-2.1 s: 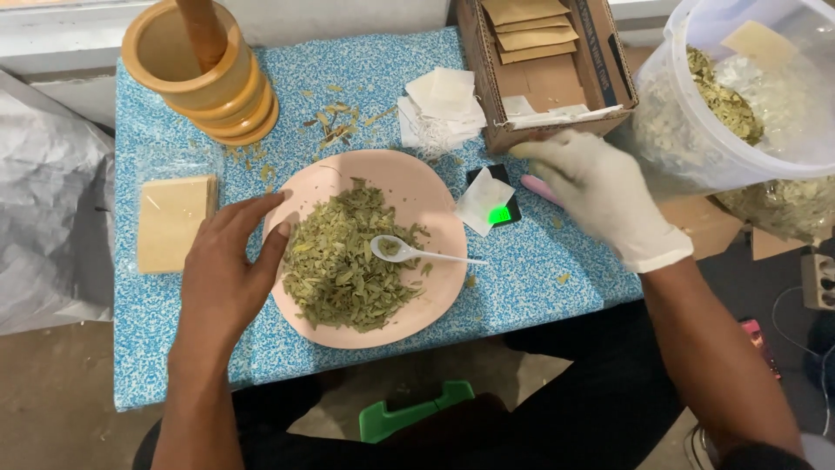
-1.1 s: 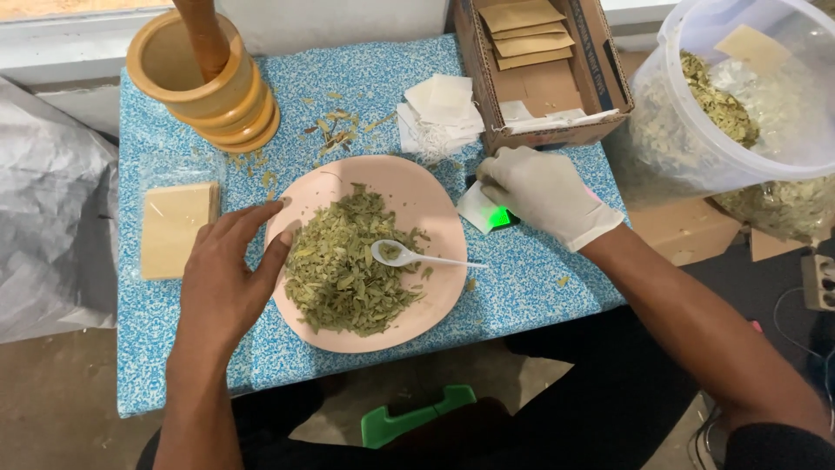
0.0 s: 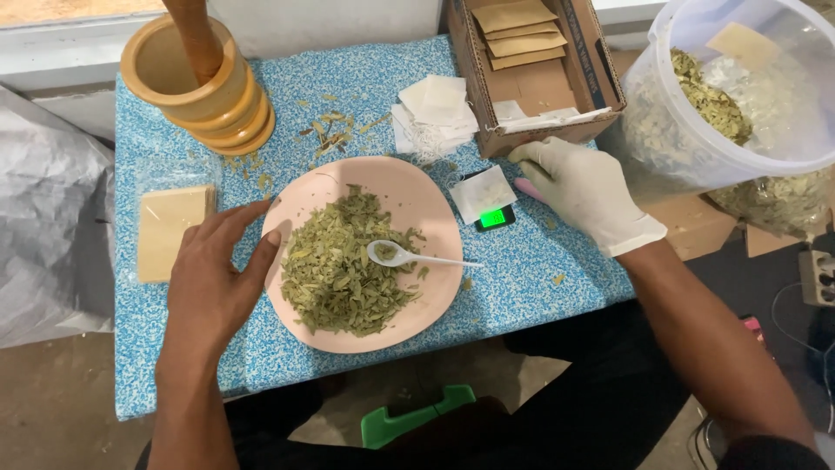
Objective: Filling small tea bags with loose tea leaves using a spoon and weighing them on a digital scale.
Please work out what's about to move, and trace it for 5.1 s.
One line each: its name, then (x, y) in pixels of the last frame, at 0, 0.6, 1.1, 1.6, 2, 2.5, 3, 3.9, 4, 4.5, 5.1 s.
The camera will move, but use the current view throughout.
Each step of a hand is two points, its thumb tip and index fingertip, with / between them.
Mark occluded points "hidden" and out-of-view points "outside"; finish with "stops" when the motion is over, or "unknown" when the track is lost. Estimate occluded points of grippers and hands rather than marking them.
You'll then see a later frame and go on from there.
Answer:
white tea bag: (481, 195) (481, 195) (481, 195) (481, 195) (481, 195) (478, 195) (479, 195) (479, 195) (479, 196) (481, 180) (351, 221)
left hand: (277, 237)/(269, 204) (271, 230)/(266, 198) (273, 226)/(266, 195) (270, 228)/(264, 195) (269, 227)/(263, 196) (269, 229)/(264, 197) (269, 228)/(263, 197) (270, 228)/(264, 198) (270, 228)/(265, 197) (278, 228)/(273, 195) (374, 239)/(360, 205)
right hand: (522, 175)/(517, 156) (517, 173)/(508, 162) (517, 172)/(508, 163) (515, 171)/(507, 161) (516, 171)/(508, 161) (514, 189)/(486, 187) (510, 176)/(493, 158) (500, 189)/(499, 167) (503, 191)/(497, 171) (506, 172)/(500, 160) (380, 243)/(375, 226)

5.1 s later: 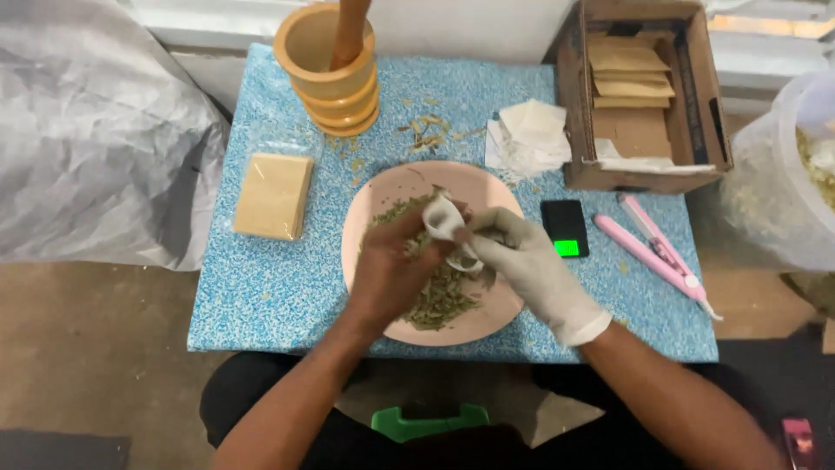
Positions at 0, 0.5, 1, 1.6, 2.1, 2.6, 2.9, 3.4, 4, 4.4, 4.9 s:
white tea bag: (444, 218) (432, 231) (436, 238) (437, 238) (448, 267) (449, 260) (453, 253) (442, 265) (440, 265) (420, 244) (435, 267)
white plastic spoon: (467, 262) (474, 261) (478, 241) (491, 235) (480, 264) (489, 258) (497, 254) (487, 264) (480, 266) (491, 249) (490, 258)
left hand: (462, 240)/(456, 205) (427, 248)/(436, 215) (427, 256)/(442, 215) (433, 257)/(449, 207) (438, 290)/(470, 195) (407, 272)/(458, 224) (410, 251)/(448, 224) (432, 286)/(457, 235) (436, 247)/(450, 234) (416, 225)/(437, 211) (425, 232)/(429, 189)
right hand: (464, 245)/(459, 228) (492, 270)/(512, 262) (514, 244)/(521, 252) (530, 244)/(518, 235) (499, 263)/(480, 258) (514, 256)/(493, 249) (527, 254)/(507, 249) (514, 262)/(494, 252) (511, 264)/(489, 256) (529, 255)/(512, 243) (504, 266)/(509, 265)

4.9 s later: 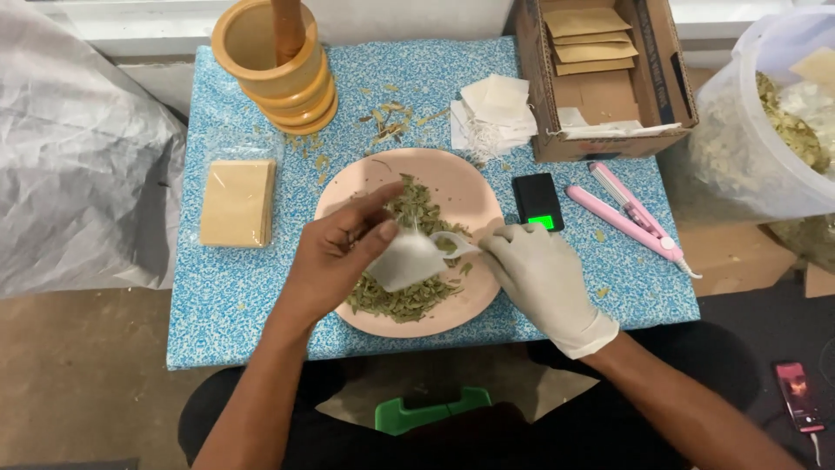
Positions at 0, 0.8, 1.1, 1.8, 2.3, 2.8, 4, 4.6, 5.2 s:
white tea bag: (406, 261) (424, 282) (510, 204) (541, 198) stops
left hand: (390, 227)/(392, 183) (341, 188)/(339, 158) (323, 186)/(322, 158) (317, 184)/(316, 158) (296, 177)/(294, 156) (295, 176)/(294, 157) (283, 179)/(283, 158) (289, 180)/(287, 161) (295, 181)/(294, 161)
right hand: (482, 252)/(488, 251) (440, 271)/(441, 252) (528, 223)/(524, 207) (637, 150)/(627, 143) (640, 178)/(642, 159) (613, 216)/(630, 190) (561, 203)/(572, 178) (582, 193)/(572, 185) (561, 208)/(562, 175)

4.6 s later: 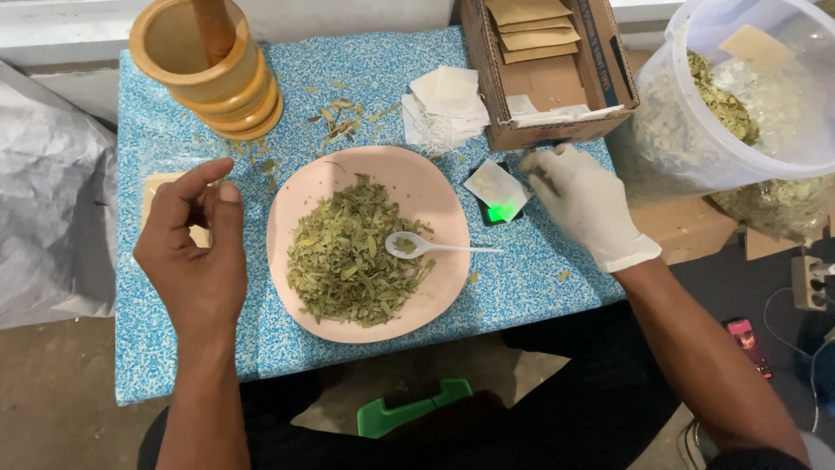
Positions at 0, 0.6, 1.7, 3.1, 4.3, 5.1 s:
white tea bag: (496, 189) (495, 190) (492, 179) (485, 201) (384, 220) (311, 190)
left hand: (226, 187)/(223, 167) (234, 188)/(231, 166) (230, 191)/(231, 170) (347, 227)/(341, 178) (402, 232)/(391, 211) (302, 173)/(311, 160)
right hand: (537, 178)/(526, 171) (518, 194)/(516, 161) (545, 167)/(536, 157) (511, 181)/(498, 178) (395, 228)/(397, 213) (434, 250)/(445, 236)

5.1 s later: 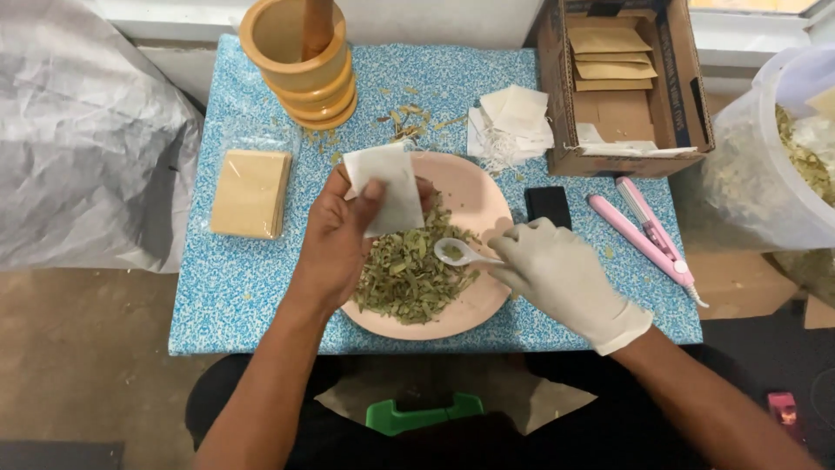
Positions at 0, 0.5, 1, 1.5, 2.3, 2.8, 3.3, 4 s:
white tea bag: (385, 189) (423, 244) (426, 269) (427, 275) (446, 258) (404, 198) (450, 220) (446, 232)
white plastic spoon: (471, 256) (503, 226) (501, 222) (492, 234) (477, 224) (502, 228) (477, 262) (477, 262)
left hand: (384, 172)/(390, 161) (421, 248)/(410, 228) (429, 270)/(431, 235) (429, 281)/(434, 229) (428, 244)/(404, 279) (370, 190)/(399, 179) (429, 213)/(458, 207) (428, 205)/(445, 213)
right hand: (485, 265)/(496, 253) (532, 222)/(530, 215) (538, 221)/(534, 207) (528, 225)/(522, 217) (578, 195)/(545, 232) (523, 236)/(525, 228) (483, 271)/(494, 211) (474, 254)/(487, 196)

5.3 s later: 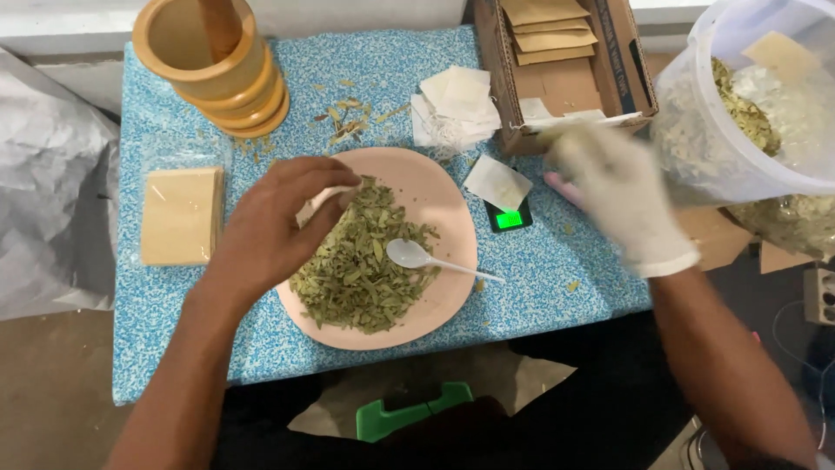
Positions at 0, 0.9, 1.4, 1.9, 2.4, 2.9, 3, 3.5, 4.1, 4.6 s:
left hand: (343, 199)/(361, 184) (330, 147)/(364, 136) (270, 147)/(296, 141) (261, 151)/(284, 147) (263, 155)/(284, 150) (262, 158)/(286, 152) (262, 158)/(286, 152) (260, 158)/(285, 153) (222, 166)/(250, 148) (245, 187)/(256, 167)
right hand: (553, 147)/(549, 136) (577, 156)/(571, 167) (497, 171)/(506, 158) (495, 167)/(515, 175) (492, 172)/(502, 169) (491, 170)/(496, 166) (492, 169)/(503, 175) (490, 171)/(494, 164) (552, 169)/(550, 167) (534, 176)/(524, 181)

